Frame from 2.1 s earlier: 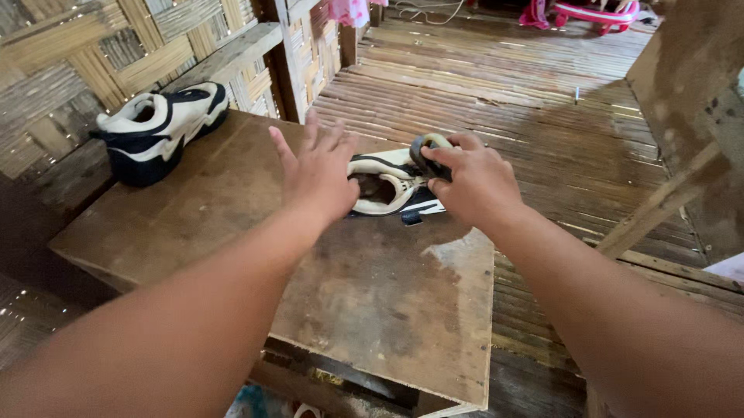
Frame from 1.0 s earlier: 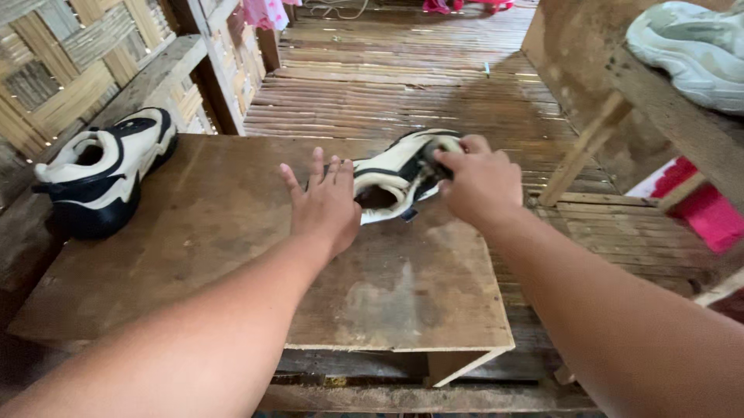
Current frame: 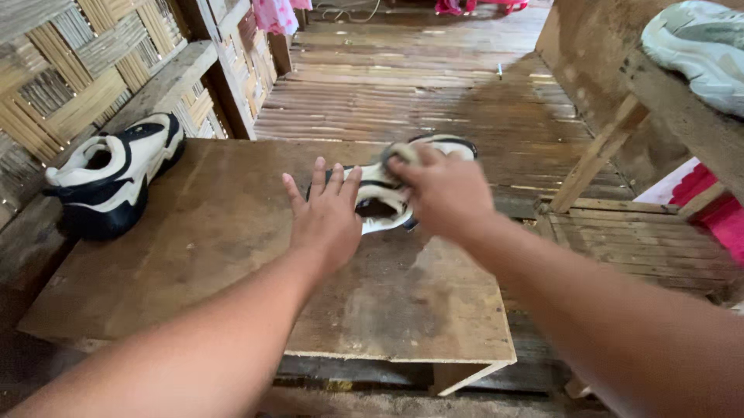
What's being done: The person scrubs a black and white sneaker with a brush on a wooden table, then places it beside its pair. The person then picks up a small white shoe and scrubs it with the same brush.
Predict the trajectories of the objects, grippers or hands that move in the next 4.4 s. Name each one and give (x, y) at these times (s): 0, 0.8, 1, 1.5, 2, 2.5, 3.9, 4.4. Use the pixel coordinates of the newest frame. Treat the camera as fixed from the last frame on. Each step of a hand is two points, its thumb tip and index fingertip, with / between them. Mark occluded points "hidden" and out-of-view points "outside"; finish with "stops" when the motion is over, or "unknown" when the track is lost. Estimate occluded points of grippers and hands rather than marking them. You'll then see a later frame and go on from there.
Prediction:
scrub brush with loop handle: (406, 167) (451, 146) (410, 152) (460, 143) (466, 138) (502, 142) (482, 133) (484, 146)
left hand: (348, 214)/(354, 166) (350, 218)/(368, 180) (350, 218)/(370, 180) (378, 205)/(368, 178) (435, 198)/(424, 139) (428, 192)/(418, 137) (427, 208)/(415, 144) (412, 208)/(405, 148)
right hand: (408, 192)/(394, 162) (448, 167)/(443, 139) (414, 176)/(402, 150) (454, 156)/(453, 132) (459, 156)/(456, 130) (492, 151)/(491, 134) (478, 140)/(476, 121) (477, 150)/(467, 133)

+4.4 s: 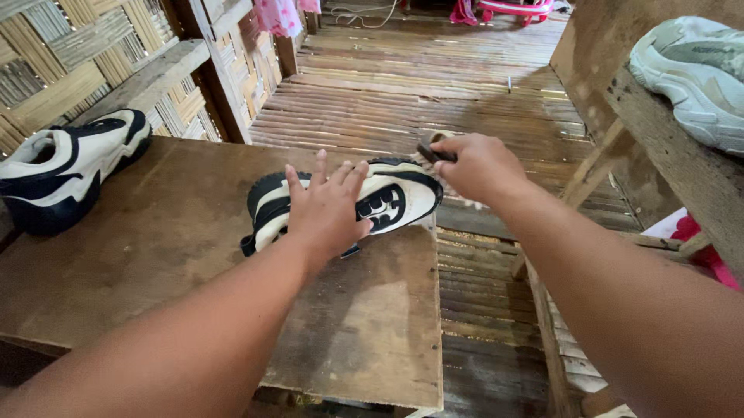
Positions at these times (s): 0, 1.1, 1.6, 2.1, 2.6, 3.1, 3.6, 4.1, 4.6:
black and white sneaker: (344, 206) (359, 196) (362, 192) (360, 181) (358, 178) (362, 179) (355, 180) (353, 180) (365, 199)
scrub brush with loop handle: (446, 166) (461, 190) (463, 198) (455, 205) (449, 177) (410, 176) (428, 179) (434, 172) (438, 174)
left hand: (365, 227)/(362, 163) (423, 204)/(421, 156) (423, 186)/(418, 159) (405, 200)/(407, 159) (350, 193)/(351, 141) (333, 159)/(342, 146) (340, 161)/(363, 155) (356, 137)/(362, 143) (375, 152)/(381, 149)
right hand: (436, 170)/(431, 151) (460, 199)/(466, 169) (459, 203)/(471, 178) (452, 204)/(458, 179) (439, 185)/(450, 161) (403, 192)/(407, 163) (419, 184)/(431, 159) (423, 174)/(436, 149) (427, 177)/(440, 152)

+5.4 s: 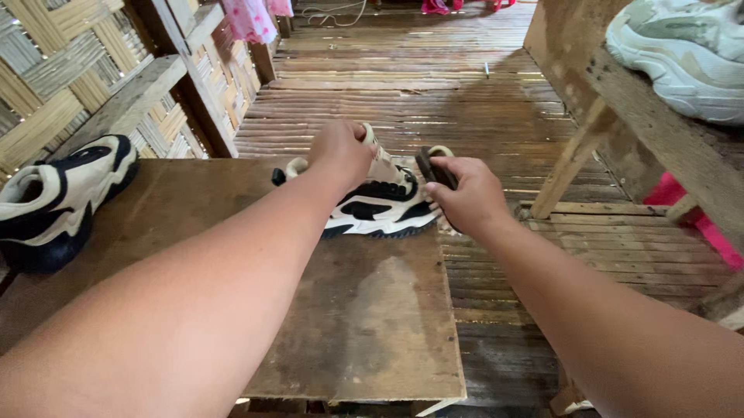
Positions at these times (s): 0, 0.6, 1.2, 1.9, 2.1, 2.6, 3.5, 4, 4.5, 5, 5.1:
black and white sneaker: (365, 200) (369, 188) (358, 194) (359, 194) (358, 195) (354, 193) (349, 191) (347, 191) (348, 192) (351, 200) (351, 203)
scrub brush with loop handle: (435, 183) (447, 185) (412, 158) (382, 133) (376, 152) (399, 166) (357, 155) (359, 154) (402, 154) (384, 161) (376, 166)
left hand: (375, 148)/(368, 144) (367, 147)/(346, 108) (342, 163)/(325, 136) (354, 141)/(366, 126) (343, 162)/(351, 149) (342, 140)/(359, 136) (339, 169)/(340, 172) (338, 168)/(340, 174) (315, 163)/(331, 143) (332, 154)/(317, 151) (331, 151)/(313, 147)
right hand: (429, 188)/(436, 162) (436, 185)/(444, 157) (401, 168)/(397, 143) (377, 147)/(378, 117) (375, 165)/(372, 137) (397, 176)/(392, 152) (361, 168)/(352, 147) (364, 167)/(356, 144) (396, 166)/(397, 143) (379, 181)/(377, 152) (376, 187)/(370, 160)

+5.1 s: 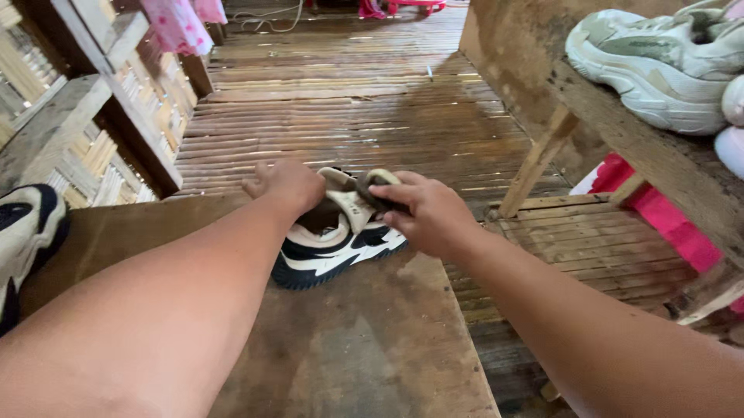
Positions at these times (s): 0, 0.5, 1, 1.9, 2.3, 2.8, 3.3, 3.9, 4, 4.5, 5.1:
black and white sneaker: (346, 230) (338, 232) (344, 229) (362, 235) (358, 231) (361, 228) (352, 231) (351, 229) (351, 227) (349, 227) (350, 239)
scrub brush with loop handle: (381, 194) (395, 193) (410, 207) (428, 215) (428, 216) (429, 212) (425, 215) (388, 198) (374, 209) (379, 198) (426, 202)
left hand: (319, 176)/(296, 172) (355, 221)/(326, 216) (336, 208)/(315, 200) (356, 230)/(355, 229) (355, 220)/(353, 219) (377, 229)/(374, 195) (373, 237)/(340, 232) (353, 215)/(340, 222) (344, 217)/(338, 217) (348, 250)/(339, 217) (335, 238)/(312, 233)
right hand: (385, 217)/(373, 187) (389, 193)/(395, 165) (404, 198)/(407, 174) (422, 209)/(424, 181) (421, 213)/(423, 184) (423, 214)/(424, 185) (421, 216)/(422, 186) (387, 227)/(380, 188) (376, 235)/(363, 196) (381, 222)/(374, 185) (420, 215)/(422, 180)

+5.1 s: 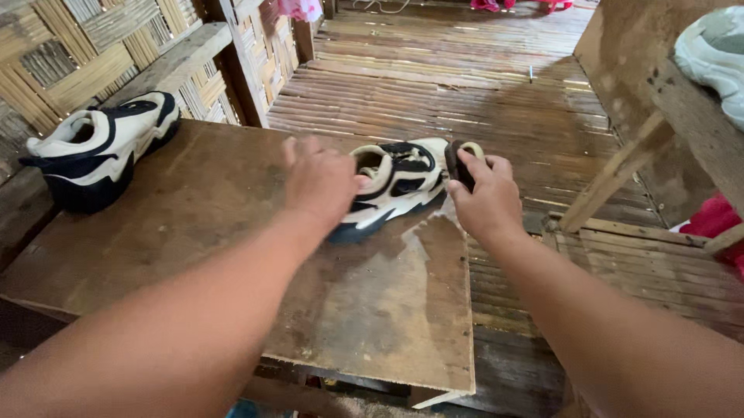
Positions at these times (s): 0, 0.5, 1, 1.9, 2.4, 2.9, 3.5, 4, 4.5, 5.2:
black and white sneaker: (381, 186) (397, 199) (351, 200) (355, 187) (352, 183) (354, 184) (356, 186) (358, 186) (359, 184) (352, 177)
scrub brush with loop handle: (462, 174) (468, 181) (478, 184) (452, 216) (443, 184) (442, 182) (446, 190) (441, 182) (459, 188) (435, 191)
left hand: (369, 181)/(351, 173) (375, 222)/(363, 213) (427, 187)/(400, 193) (405, 194)/(414, 157) (406, 192)/(411, 158) (406, 194)/(410, 159) (411, 207)/(414, 158) (409, 210)/(414, 158) (414, 189)/(415, 156) (410, 169)/(406, 169)
right hand: (452, 184)/(464, 154) (457, 190)/(469, 159) (469, 191)/(483, 161) (446, 209)/(453, 179) (434, 189)/(445, 158) (433, 187)/(447, 155) (438, 185)/(450, 154) (439, 177)/(450, 151) (453, 174)/(464, 147) (431, 199)/(449, 161)

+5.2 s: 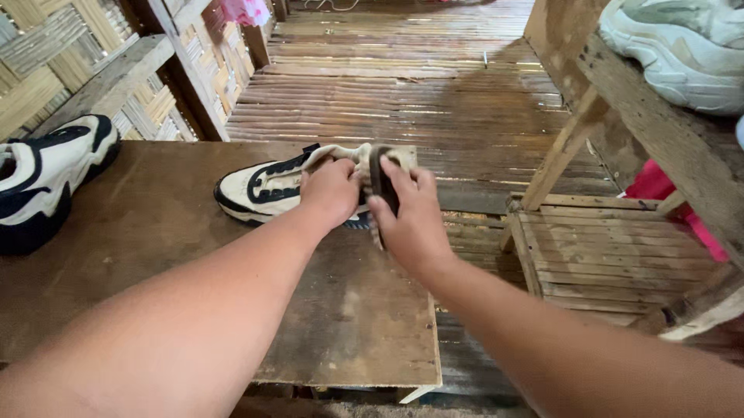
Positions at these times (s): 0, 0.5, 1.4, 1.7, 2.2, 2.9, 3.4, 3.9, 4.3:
black and white sneaker: (302, 188) (304, 186) (304, 190) (302, 190) (295, 188) (299, 190) (308, 197) (304, 203) (312, 210)
scrub brush with loop handle: (382, 193) (411, 178) (414, 210) (386, 198) (382, 192) (389, 180) (411, 192) (399, 190) (403, 231)
left hand: (360, 173)/(358, 173) (372, 179)/(357, 164) (367, 165)/(357, 180) (364, 166)/(355, 177) (360, 165)/(349, 159) (363, 171)/(351, 173) (365, 183)/(349, 191) (356, 196)/(346, 194) (329, 220)/(317, 220)
right hand: (379, 202)/(391, 162) (402, 168)/(412, 142) (407, 201)/(409, 183) (381, 191)/(391, 172) (374, 196)/(386, 169) (377, 170)/(384, 146) (404, 182)/(409, 158) (387, 179)/(385, 156) (394, 209)/(385, 202)

